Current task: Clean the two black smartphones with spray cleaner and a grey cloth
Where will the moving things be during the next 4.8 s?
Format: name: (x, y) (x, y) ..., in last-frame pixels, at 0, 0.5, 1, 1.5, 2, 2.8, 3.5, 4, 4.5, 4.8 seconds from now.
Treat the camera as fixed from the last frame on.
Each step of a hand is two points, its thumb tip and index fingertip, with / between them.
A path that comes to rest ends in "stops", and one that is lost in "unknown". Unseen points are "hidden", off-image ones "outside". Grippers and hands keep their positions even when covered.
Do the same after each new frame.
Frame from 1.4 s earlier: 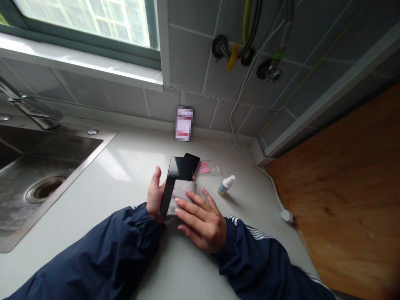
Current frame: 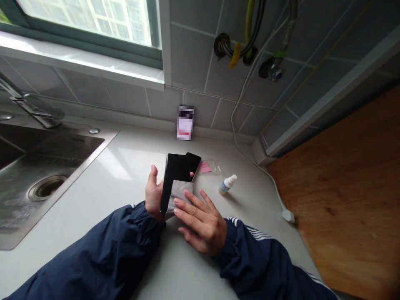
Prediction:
black smartphone with square corners: (175, 180) (181, 182) (192, 186) (188, 207) (185, 193) (178, 184) (185, 191) (190, 196) (187, 185) (188, 186)
grey cloth: (181, 197) (178, 202) (180, 204) (194, 196) (192, 192) (183, 202) (196, 191) (184, 203) (174, 208) (175, 209)
left hand: (157, 166)/(187, 166) (162, 170)/(197, 172) (174, 174)/(207, 185) (184, 182)/(209, 180) (174, 169)/(197, 168) (166, 169)/(192, 167) unknown
right hand: (184, 226)/(175, 212) (175, 243)/(168, 216) (183, 228)/(178, 203) (195, 211)/(200, 182) (195, 208)/(197, 181) (184, 239)/(178, 209) (193, 214)/(199, 181) (182, 237)/(182, 195) (174, 265)/(169, 217) (173, 262)/(166, 220)

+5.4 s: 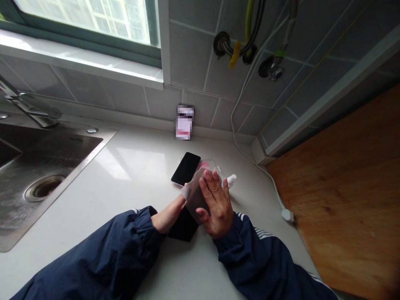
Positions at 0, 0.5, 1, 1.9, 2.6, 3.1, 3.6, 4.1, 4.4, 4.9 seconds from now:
black smartphone with square corners: (186, 215) (187, 208) (180, 183) (188, 208) (176, 183) (177, 180) (176, 181) (183, 187) (186, 184) (202, 172)
grey cloth: (198, 194) (195, 195) (176, 207) (198, 191) (183, 205) (188, 220) (196, 211) stops
left hand: (191, 189)/(202, 185) (181, 176)/(200, 175) (160, 169)/(192, 168) (185, 175)/(205, 171) (162, 166)/(195, 172) (161, 165)/(187, 165) (163, 164)/(185, 163) (173, 168)/(196, 175) (174, 166)/(191, 168) (186, 176)/(178, 157)
right hand: (199, 212)/(203, 180) (190, 223)/(193, 186) (174, 268)/(168, 216) (201, 209)/(202, 177) (190, 226)/(178, 216) (204, 226)/(192, 221) (203, 202)/(200, 204) (188, 218)/(181, 229) (193, 204)/(185, 219) (208, 185)/(200, 197)

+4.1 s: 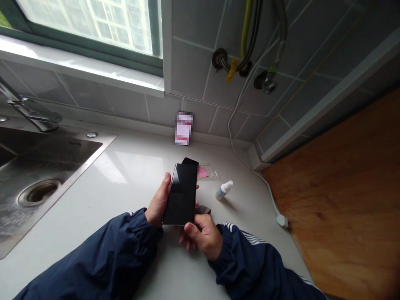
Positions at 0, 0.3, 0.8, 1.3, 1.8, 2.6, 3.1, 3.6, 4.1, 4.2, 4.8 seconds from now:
black smartphone with square corners: (181, 193) (185, 188) (198, 176) (202, 173) (223, 168) stops
black smartphone with rounded corners: (191, 162) (191, 162) (191, 162) (191, 162) (191, 162) (189, 174) (192, 174) (218, 189) (218, 192) (218, 192) (211, 196)
left hand: (172, 174)/(193, 181) (173, 172)/(189, 174) (184, 182)/(177, 163) (187, 188)/(178, 164) (186, 188)/(176, 163) (184, 188)/(176, 167) (184, 189)/(175, 169) (205, 212)/(198, 185) (188, 184)/(198, 188) (185, 181)/(203, 190) (187, 186)/(209, 190)
right hand: (186, 224)/(178, 235) (190, 211)/(183, 225) (205, 191)/(198, 202) (206, 188)/(199, 199) (206, 195)/(200, 198) (195, 204)/(189, 210) (196, 202)/(189, 208) (206, 199)/(197, 204) (209, 195)/(201, 209) (208, 195)/(201, 209) (204, 199)/(197, 212)

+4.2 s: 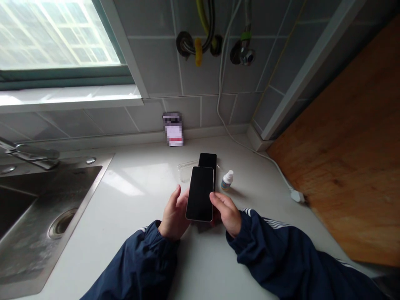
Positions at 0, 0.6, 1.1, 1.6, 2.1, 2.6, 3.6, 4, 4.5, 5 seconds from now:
black smartphone with rounded corners: (201, 193) (197, 199) (200, 192) (199, 195) (192, 197) (189, 193) (188, 193) (189, 194) (191, 194) (195, 197)
small white spray bottle: (227, 181) (227, 181) (227, 181) (227, 181) (227, 181) (227, 181) (221, 185) (218, 197) (212, 200) (214, 200)
left hand: (182, 183)/(204, 186) (187, 187)/(211, 185) (183, 183)/(188, 180) (180, 181)/(192, 174) (179, 184)/(205, 191) (176, 181)/(197, 181) (176, 181)/(199, 184) (176, 182)/(202, 187) (180, 185)/(198, 185) (186, 188)/(202, 186)
right hand: (209, 191)/(206, 206) (205, 197)/(204, 210) (208, 192)/(205, 203) (207, 193)/(205, 205) (206, 193)/(203, 208) (247, 180)/(241, 192) (215, 186)/(219, 167) (214, 191)/(207, 174) (206, 204)/(200, 187) (206, 201)/(203, 188)

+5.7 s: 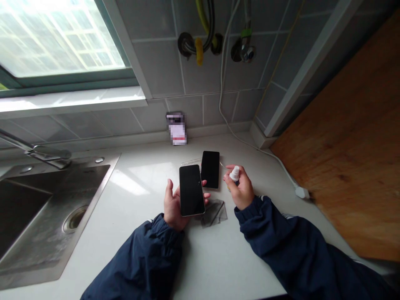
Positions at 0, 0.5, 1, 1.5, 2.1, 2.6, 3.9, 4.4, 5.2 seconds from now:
grey cloth: (214, 213) (214, 213) (214, 213) (200, 213) (205, 198) (213, 199) (213, 198) (214, 203) (217, 203)
left hand: (173, 179)/(198, 176) (171, 179)/(197, 175) (167, 178)/(193, 175) (169, 178)/(194, 176) (173, 178)/(196, 174) (171, 179)/(195, 174) (174, 179)/(194, 176) (174, 180)/(195, 177) (178, 179)/(203, 183)
right hand: (226, 174)/(227, 169) (231, 182)/(242, 169) (204, 230)/(203, 220) (207, 219)/(205, 222) (219, 191)/(217, 195) (222, 184)/(221, 185) (222, 195)/(220, 198) (218, 197)/(216, 199) (227, 189)/(224, 193)

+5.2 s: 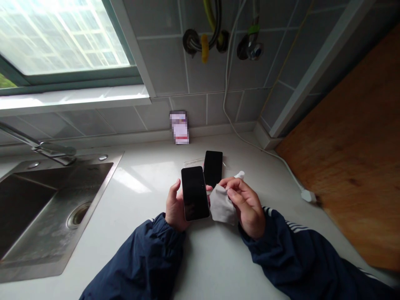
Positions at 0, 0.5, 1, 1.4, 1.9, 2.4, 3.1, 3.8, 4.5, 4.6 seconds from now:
black smartphone with rounded corners: (195, 193) (194, 192) (194, 195) (194, 196) (198, 201) (198, 208) (197, 208) stops
grey cloth: (222, 205) (215, 184) (189, 186) (195, 189) (198, 195) (198, 195) (199, 191) (200, 192) stops
right hand: (230, 190)/(227, 194) (221, 161)/(219, 163) (196, 213)/(184, 211) (205, 199)/(197, 198) (209, 194)/(197, 185) (199, 201)/(193, 182) (195, 204)/(187, 198) (191, 217)/(189, 185) (195, 210)/(196, 178) (195, 207)/(197, 177)

